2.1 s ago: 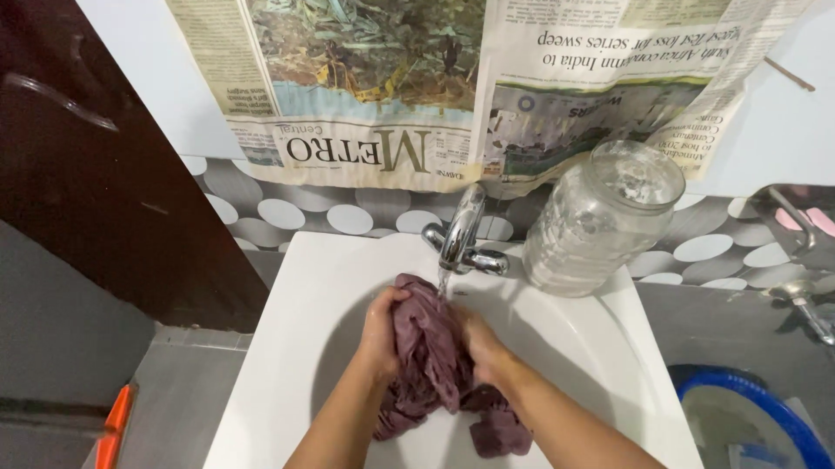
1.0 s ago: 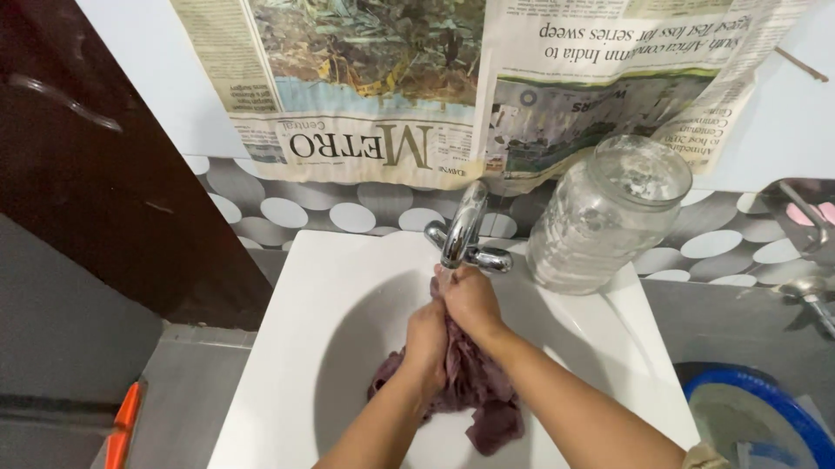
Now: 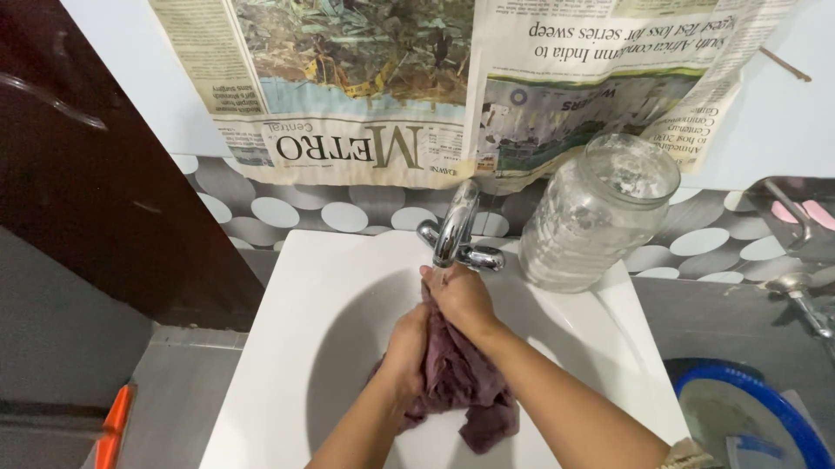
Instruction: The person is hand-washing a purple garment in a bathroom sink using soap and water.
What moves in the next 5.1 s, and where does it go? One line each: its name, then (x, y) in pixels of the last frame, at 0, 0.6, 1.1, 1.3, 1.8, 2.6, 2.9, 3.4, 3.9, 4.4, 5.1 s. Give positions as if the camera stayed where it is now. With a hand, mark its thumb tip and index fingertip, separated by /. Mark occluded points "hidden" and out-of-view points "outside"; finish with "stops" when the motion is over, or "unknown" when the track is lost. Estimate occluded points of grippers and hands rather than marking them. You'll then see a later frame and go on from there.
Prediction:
purple garment: (451, 365) (435, 343) (431, 347) (431, 353) (419, 339) (435, 352) (426, 387) (435, 373) (434, 372) (417, 360) (423, 353)
left hand: (421, 303)/(442, 304) (431, 291)/(434, 285) (386, 306)/(385, 292) (407, 301)/(406, 301) (377, 290)/(402, 287) (406, 302)/(426, 305) (402, 303)/(421, 308) (423, 312)/(431, 315) (407, 312)/(422, 309) (386, 311)/(365, 321) (418, 287)/(423, 291)
right hand: (424, 269)/(437, 283) (433, 279)/(434, 262) (460, 279)/(472, 295) (430, 287)/(437, 286) (441, 301)/(434, 284) (419, 279)/(425, 289) (397, 304)/(411, 314) (405, 298)/(417, 309) (402, 293)/(415, 311) (405, 282)/(432, 293) (416, 306)/(432, 269)

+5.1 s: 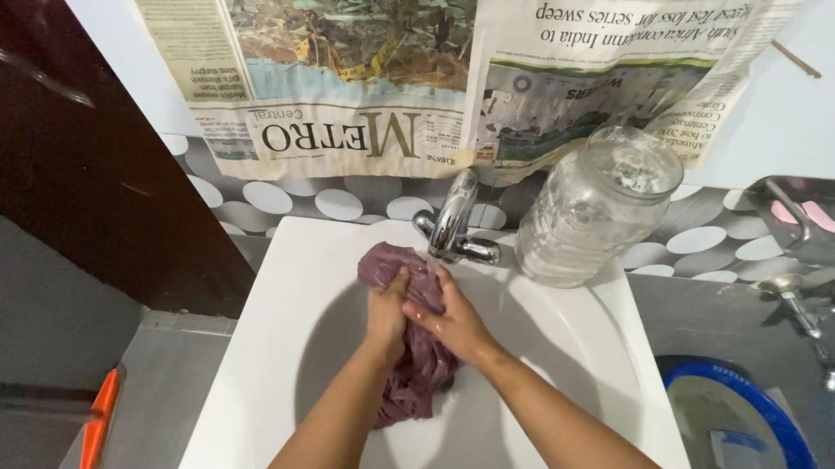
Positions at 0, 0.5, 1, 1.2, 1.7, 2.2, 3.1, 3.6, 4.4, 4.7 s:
purple garment: (417, 345) (420, 331) (411, 322) (416, 327) (416, 351) (429, 335) (440, 326) (449, 330) (412, 354) (440, 341)
left hand: (414, 278)/(419, 282) (404, 265)/(422, 280) (388, 278)/(415, 273) (396, 282)/(415, 282) (411, 290)/(394, 274) (424, 307)/(421, 273) (413, 283)/(439, 294) (424, 279)/(446, 273) (404, 267)/(421, 271) (425, 281)/(445, 288)
right hand: (412, 298)/(429, 260) (429, 256)/(437, 273) (431, 285)/(431, 262) (443, 275)/(436, 267) (434, 265)/(437, 254) (462, 248)/(462, 233) (465, 247)/(459, 242) (445, 257)/(446, 264) (412, 274)/(420, 295) (450, 259)/(435, 273)

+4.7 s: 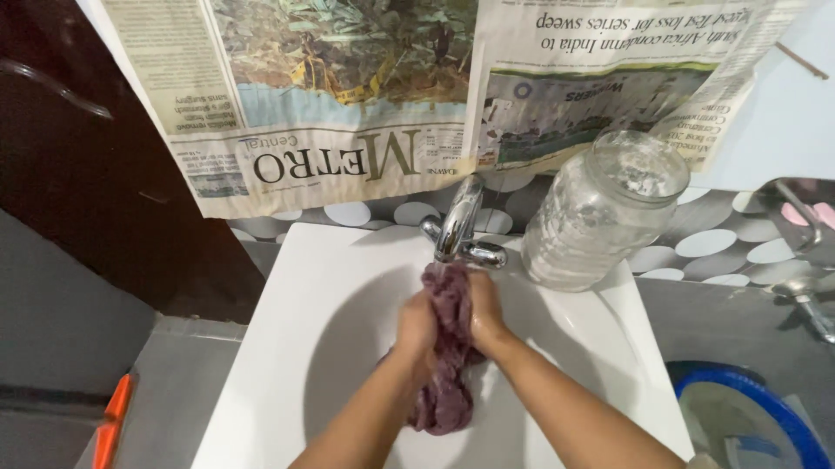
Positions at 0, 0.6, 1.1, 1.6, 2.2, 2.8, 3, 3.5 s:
purple garment: (446, 349) (439, 341) (433, 342) (426, 356) (437, 355) (445, 339) (447, 342) (432, 334)
left hand: (430, 289)/(450, 296) (406, 296)/(401, 292) (393, 314)/(377, 304) (434, 290)/(444, 285) (407, 319)/(388, 318) (436, 307)/(433, 287) (438, 296)/(444, 290) (391, 252)/(415, 259)
right hand: (455, 267)/(440, 280) (483, 264)/(463, 262) (560, 281)/(540, 274) (458, 329)/(469, 292) (514, 303)/(510, 280) (426, 268)/(422, 264) (410, 275)/(419, 254) (408, 303)/(403, 287)

